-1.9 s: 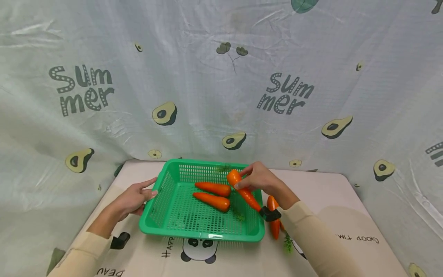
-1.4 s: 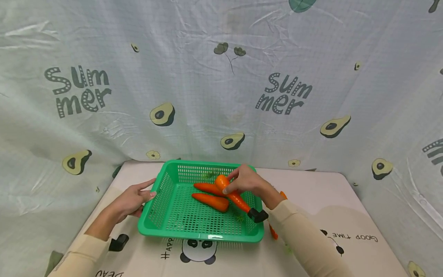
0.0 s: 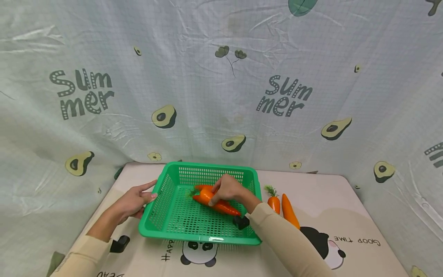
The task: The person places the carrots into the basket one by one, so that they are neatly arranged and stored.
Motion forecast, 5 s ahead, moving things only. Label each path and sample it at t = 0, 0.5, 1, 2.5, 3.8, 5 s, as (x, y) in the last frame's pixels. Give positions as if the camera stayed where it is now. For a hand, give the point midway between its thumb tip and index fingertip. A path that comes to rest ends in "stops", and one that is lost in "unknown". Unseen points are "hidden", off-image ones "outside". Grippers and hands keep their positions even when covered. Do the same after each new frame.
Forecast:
light orange toy carrot with green leaves: (290, 213) (290, 213) (290, 213) (290, 213) (293, 214) (286, 202)
right hand: (207, 200) (203, 203) (201, 205) (263, 187) (286, 211) (279, 197)

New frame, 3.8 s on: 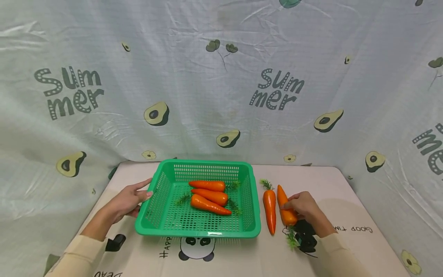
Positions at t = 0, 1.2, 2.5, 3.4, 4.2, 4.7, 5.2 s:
light orange toy carrot with green leaves: (286, 207) (279, 193) (248, 188) (223, 192) (209, 205) (206, 209) (207, 212)
right hand: (282, 205) (275, 191) (244, 188) (219, 192) (206, 208) (203, 211) (202, 212)

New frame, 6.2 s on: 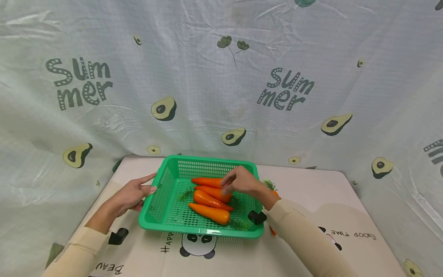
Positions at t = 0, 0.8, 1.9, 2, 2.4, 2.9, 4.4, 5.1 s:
orange toy carrot with green leaves: (272, 202) (272, 202) (272, 209) (272, 209) (273, 204) (275, 201) (245, 196) (230, 198)
right hand: (219, 190) (268, 188) (268, 206) (269, 206) (270, 200) (270, 195) (238, 191) (221, 196)

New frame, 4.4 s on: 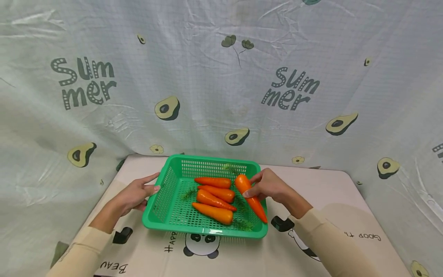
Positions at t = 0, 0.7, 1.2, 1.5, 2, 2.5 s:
orange toy carrot with green leaves: (251, 198) (236, 199) (227, 204) (222, 206) (216, 212) (213, 216)
right hand: (241, 191) (225, 196) (216, 200) (213, 207) (210, 211) (209, 214)

